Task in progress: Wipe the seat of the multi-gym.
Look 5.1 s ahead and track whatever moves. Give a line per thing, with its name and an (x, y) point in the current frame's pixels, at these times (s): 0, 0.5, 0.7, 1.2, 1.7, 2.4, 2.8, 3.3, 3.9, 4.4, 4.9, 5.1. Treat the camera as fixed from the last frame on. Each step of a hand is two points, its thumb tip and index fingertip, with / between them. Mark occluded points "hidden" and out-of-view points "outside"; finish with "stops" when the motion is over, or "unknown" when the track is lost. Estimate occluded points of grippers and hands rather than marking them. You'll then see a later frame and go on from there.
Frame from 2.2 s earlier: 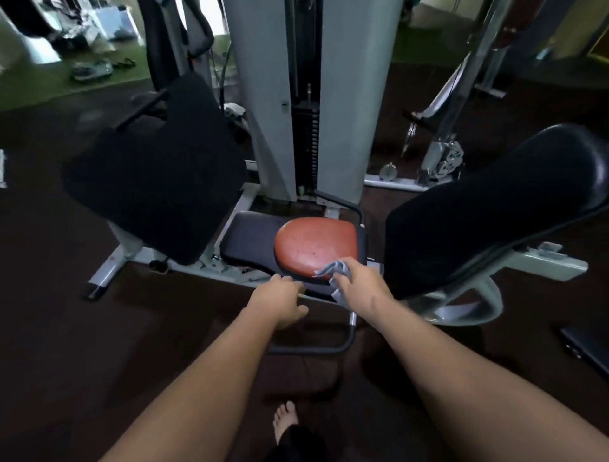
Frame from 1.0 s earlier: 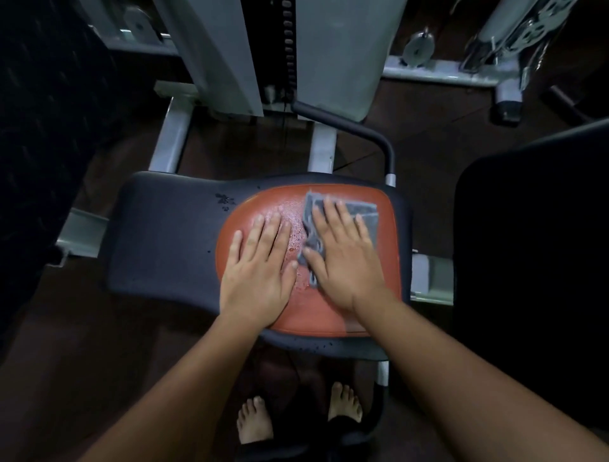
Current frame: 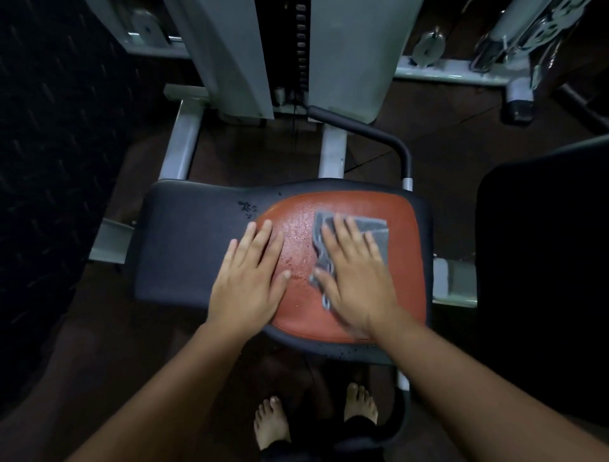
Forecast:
grey cleaning cloth: (349, 252) (304, 269) (310, 248) (291, 233) (282, 245) (277, 270) (284, 285) (274, 263) (329, 302) (308, 289) (275, 249) (286, 270)
left hand: (285, 269)/(275, 232) (256, 289)/(247, 248) (255, 294)/(245, 252) (260, 304)/(242, 261) (270, 325)/(241, 286) (275, 327)/(242, 291) (276, 329)/(243, 293) (290, 334)/(244, 300) (300, 338)/(248, 310) (297, 337)/(247, 306) (292, 335)/(243, 299) (294, 335)/(243, 294)
right hand: (317, 265)/(330, 223) (274, 289)/(282, 241) (283, 266)/(287, 221) (261, 240)/(269, 203) (260, 267)/(251, 224) (257, 299)/(243, 253) (280, 315)/(255, 278) (256, 293)/(237, 261) (335, 331)/(299, 315) (305, 315)/(271, 297) (248, 267)/(236, 235) (267, 299)/(249, 262)

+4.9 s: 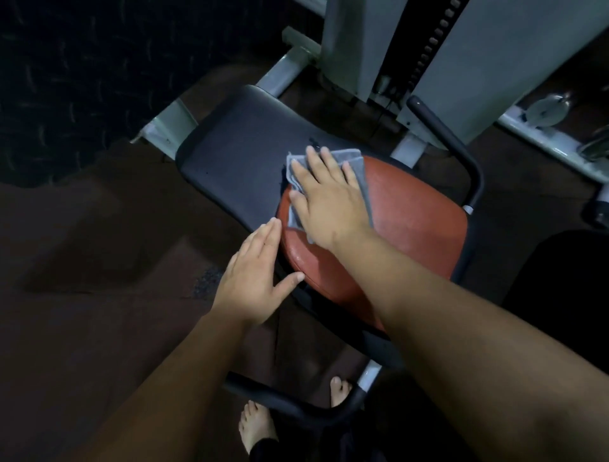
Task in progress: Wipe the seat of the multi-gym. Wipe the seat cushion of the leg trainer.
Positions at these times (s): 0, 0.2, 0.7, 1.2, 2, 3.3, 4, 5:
grey cleaning cloth: (326, 190) (327, 211) (385, 214) (444, 221) (350, 246) (302, 215) hidden hidden
left hand: (302, 270)/(275, 218) (304, 271)/(278, 212) (306, 269)/(279, 208) (305, 272)/(280, 211) (304, 271)/(279, 212) (277, 261)/(261, 200) unknown
right hand: (296, 190)/(299, 159) (298, 225)/(299, 188) (357, 214)/(368, 179) (420, 211)/(437, 185) (315, 242)/(338, 204) (300, 223)/(302, 185) unknown

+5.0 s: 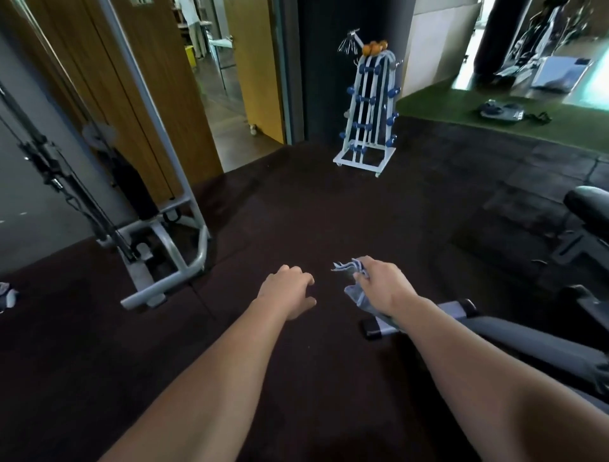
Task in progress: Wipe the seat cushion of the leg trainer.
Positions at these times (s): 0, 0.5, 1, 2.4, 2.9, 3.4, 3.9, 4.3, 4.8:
grey cleaning cloth: (359, 285) (343, 174) (378, 127) (549, 83) outside outside outside outside outside
left hand: (315, 298)/(312, 280) (314, 178)/(316, 170) (356, 127)/(357, 125) (532, 84)/(539, 85) (607, 107)/outside outside outside outside outside
right hand: (360, 273)/(356, 268) (345, 164)/(344, 164) (379, 119)/(379, 121) (554, 78)/(555, 80) outside outside outside outside outside

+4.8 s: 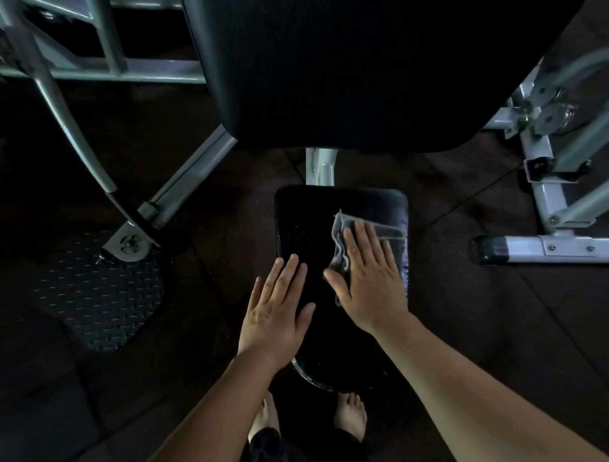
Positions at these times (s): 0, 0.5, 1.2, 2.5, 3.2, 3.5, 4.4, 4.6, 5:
grey cleaning cloth: (366, 252) (359, 260) (374, 243) (376, 221) (322, 216) (316, 214) (310, 218) (319, 241) (379, 231)
left hand: (310, 302)/(299, 262) (310, 304)/(299, 264) (311, 301)/(301, 263) (280, 271)/(267, 235) (282, 276)/(272, 228) (281, 282)/(272, 230) stops
right hand: (330, 267)/(352, 228) (329, 270)/(343, 232) (350, 250)/(360, 216) (348, 220)/(360, 189) (292, 222)/(303, 189) (288, 220)/(293, 187) (280, 222)/(288, 189) (289, 251)/(298, 214) (349, 237)/(364, 206)

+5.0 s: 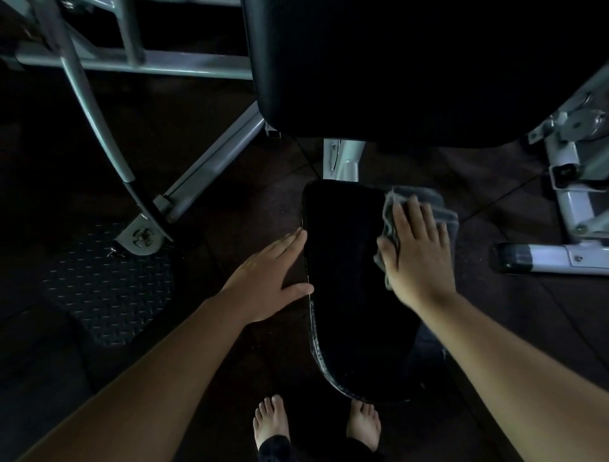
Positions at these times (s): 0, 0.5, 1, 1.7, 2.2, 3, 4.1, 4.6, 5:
grey cleaning cloth: (417, 231) (346, 244) (353, 307) (356, 315) (359, 284) (393, 331) (420, 212) (378, 203) (379, 208)
left hand: (312, 284)/(303, 225) (310, 290)/(303, 236) (322, 368)/(308, 298) (328, 373)/(308, 305) (330, 372)/(308, 302) (330, 373)/(309, 303) (329, 371)/(310, 300) stops
right hand: (384, 237)/(400, 204) (313, 254)/(321, 214) (324, 327)/(326, 282) (323, 328)/(331, 281) (323, 293)/(336, 250) (363, 343)/(367, 297) (388, 213)/(410, 184) (347, 202)/(360, 169) (343, 212)/(359, 178)

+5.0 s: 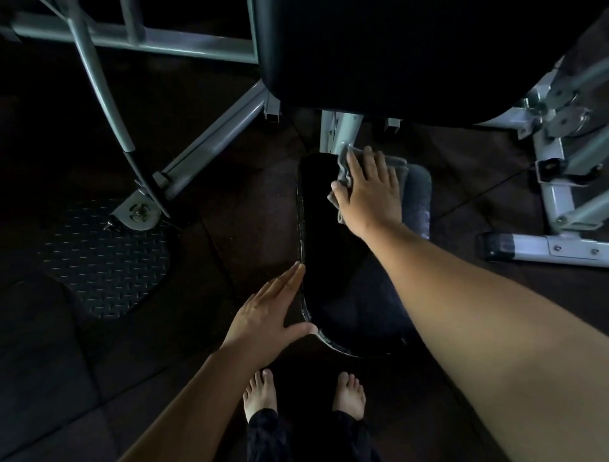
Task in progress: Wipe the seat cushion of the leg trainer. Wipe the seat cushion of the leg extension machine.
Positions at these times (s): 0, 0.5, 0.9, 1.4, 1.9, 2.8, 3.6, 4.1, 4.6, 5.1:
grey cleaning cloth: (369, 180) (394, 231) (397, 240) (339, 250) (342, 292) (375, 186) (325, 269) (113, 286) hidden hidden
left hand: (316, 323)/(301, 259) (316, 321)/(301, 260) (316, 321)/(300, 259) (314, 322)/(300, 262) (311, 323)/(299, 262) (316, 322)/(300, 261) (295, 309)/(287, 257) (84, 399)/(62, 305) unknown
right hand: (336, 181)/(352, 151) (363, 241)/(377, 203) (364, 248)/(382, 212) (304, 258)/(319, 220) (309, 316)/(321, 264) (337, 188)/(366, 157) (335, 273)/(327, 248) (105, 285)/(115, 236) unknown

